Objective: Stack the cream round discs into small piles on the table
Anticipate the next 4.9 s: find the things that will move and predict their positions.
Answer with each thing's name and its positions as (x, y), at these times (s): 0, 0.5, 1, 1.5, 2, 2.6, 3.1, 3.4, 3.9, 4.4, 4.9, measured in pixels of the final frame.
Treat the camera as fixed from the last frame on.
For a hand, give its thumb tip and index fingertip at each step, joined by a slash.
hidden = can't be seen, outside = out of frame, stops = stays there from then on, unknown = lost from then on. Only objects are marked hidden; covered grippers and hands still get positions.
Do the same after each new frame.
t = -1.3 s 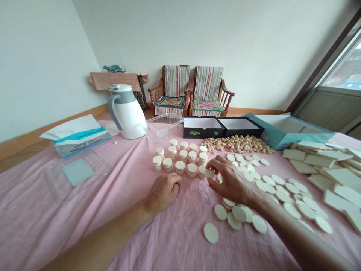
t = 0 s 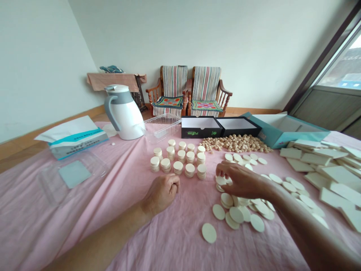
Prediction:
cream round disc: (221, 180) (209, 158) (210, 158) (210, 158) hidden hidden hidden hidden hidden hidden hidden
cream round disc: hidden hidden (228, 155) (218, 153) (209, 157) (209, 157) hidden hidden hidden hidden hidden
cream round disc: hidden hidden hidden hidden hidden (228, 156) (210, 154) (209, 156) (209, 156) (209, 156) hidden
cream round disc: hidden hidden hidden hidden hidden hidden hidden (226, 166) (226, 165) (220, 162) (210, 154)
right hand: (227, 185)/(220, 180) (212, 160)/(208, 156) (232, 157)/(227, 154) (220, 154)/(217, 153) (223, 147)/(219, 147) (227, 155)/(230, 157) (214, 157)/(206, 151) (221, 151)/(215, 149) (232, 167)/(225, 164) (226, 165)/(219, 161) (211, 157)/(211, 155)

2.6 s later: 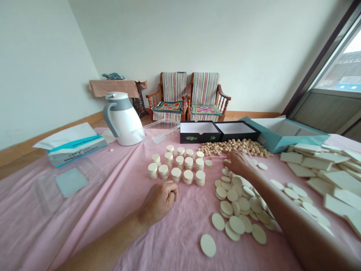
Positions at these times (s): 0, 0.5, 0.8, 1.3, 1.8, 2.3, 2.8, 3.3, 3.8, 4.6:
cream round disc: (228, 161) (209, 159) (209, 161) (209, 161) (209, 161) hidden hidden hidden hidden hidden
cream round disc: hidden hidden (226, 172) (226, 171) (220, 168) (209, 160) (208, 161) (207, 162) (207, 162) hidden
cream round disc: hidden hidden hidden hidden hidden hidden hidden (221, 179) (212, 155) (208, 161)
right hand: (226, 161)/(230, 163) (213, 163)/(205, 157) (220, 156)/(214, 154) (232, 173)/(225, 170) (226, 171)/(219, 167) (210, 163)/(210, 161) (210, 165)/(207, 158) (223, 182)/(223, 179) (214, 158)/(210, 151) (207, 163)/(204, 156)

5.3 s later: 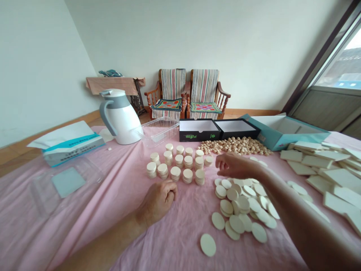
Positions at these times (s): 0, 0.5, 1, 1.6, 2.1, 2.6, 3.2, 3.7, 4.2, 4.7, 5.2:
cream round disc: hidden (220, 170) (216, 161) (208, 158) (208, 158) (208, 158) (208, 158) (208, 158) hidden hidden hidden
cream round disc: (218, 182) (218, 182) (218, 182) (218, 182) (218, 182) (219, 183) (216, 180) (215, 171) (208, 157) stops
cream round disc: hidden hidden hidden hidden hidden (215, 195) (215, 195) (215, 195) (215, 195) (215, 195) (215, 179)
right hand: (220, 172)/(218, 169) (223, 172)/(219, 169) (220, 164)/(217, 160) (219, 159)/(213, 153) (218, 160)/(212, 153) (227, 187)/(216, 181) (216, 181)/(216, 178) (217, 174)/(213, 170) (213, 159)/(208, 154) (221, 202)/(210, 191) (226, 176)/(223, 177)

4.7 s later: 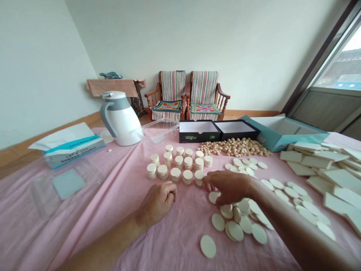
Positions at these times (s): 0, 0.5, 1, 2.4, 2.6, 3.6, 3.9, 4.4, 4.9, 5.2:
cream round disc: (214, 197) (215, 180) (214, 176) (208, 156) (208, 156) (208, 156) hidden hidden hidden hidden
cream round disc: (221, 195) (221, 195) (221, 195) (221, 195) (221, 195) (214, 182) (212, 157) (208, 155) stops
right hand: (221, 203)/(210, 192) (226, 177)/(223, 178) (218, 177)/(212, 174) (214, 160)/(216, 160) (219, 193)/(220, 186) (220, 186)/(215, 179) (217, 161)/(213, 157) (216, 158)/(210, 152) (244, 175)/(237, 173) (246, 185)/(233, 180)

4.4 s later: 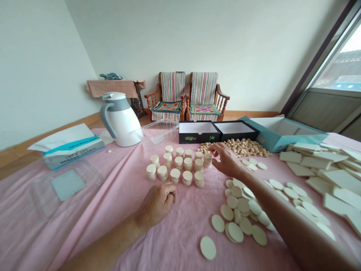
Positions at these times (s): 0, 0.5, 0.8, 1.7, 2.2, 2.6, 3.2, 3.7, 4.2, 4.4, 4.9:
cream round disc: hidden hidden (236, 183) (213, 175) (213, 175) hidden hidden hidden hidden hidden hidden
cream round disc: hidden hidden hidden hidden (218, 165) (214, 174) (211, 173) (210, 173) stops
cream round disc: hidden hidden hidden hidden hidden hidden hidden hidden hidden (229, 166) (222, 165)
right hand: (215, 159)/(209, 153) (243, 176)/(237, 174) (245, 186)/(233, 181) (220, 172)/(217, 171) (217, 169)/(218, 167) (213, 176)/(218, 173) (217, 178)/(211, 171) (214, 175)/(218, 177) (222, 168)/(223, 170) (233, 168)/(231, 165) (224, 168)/(221, 163)

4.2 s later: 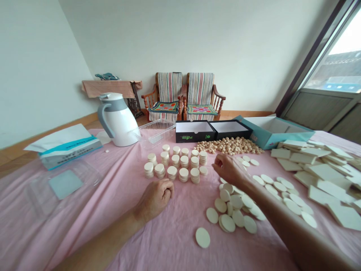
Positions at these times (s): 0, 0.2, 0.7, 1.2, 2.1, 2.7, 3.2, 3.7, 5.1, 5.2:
cream round disc: hidden (224, 164) (217, 162) (203, 170) (204, 170) (204, 168) (204, 168) hidden hidden hidden
cream round disc: hidden hidden hidden hidden hidden hidden (228, 162) (204, 167) stops
right hand: (217, 165)/(218, 167) (227, 165)/(225, 162) (219, 164)/(215, 160) (212, 173)/(202, 168) (208, 176)/(201, 168) (216, 165)/(216, 162) (227, 162)/(227, 161) (211, 172)/(203, 166) (222, 183)/(215, 185) (223, 187)/(213, 185)

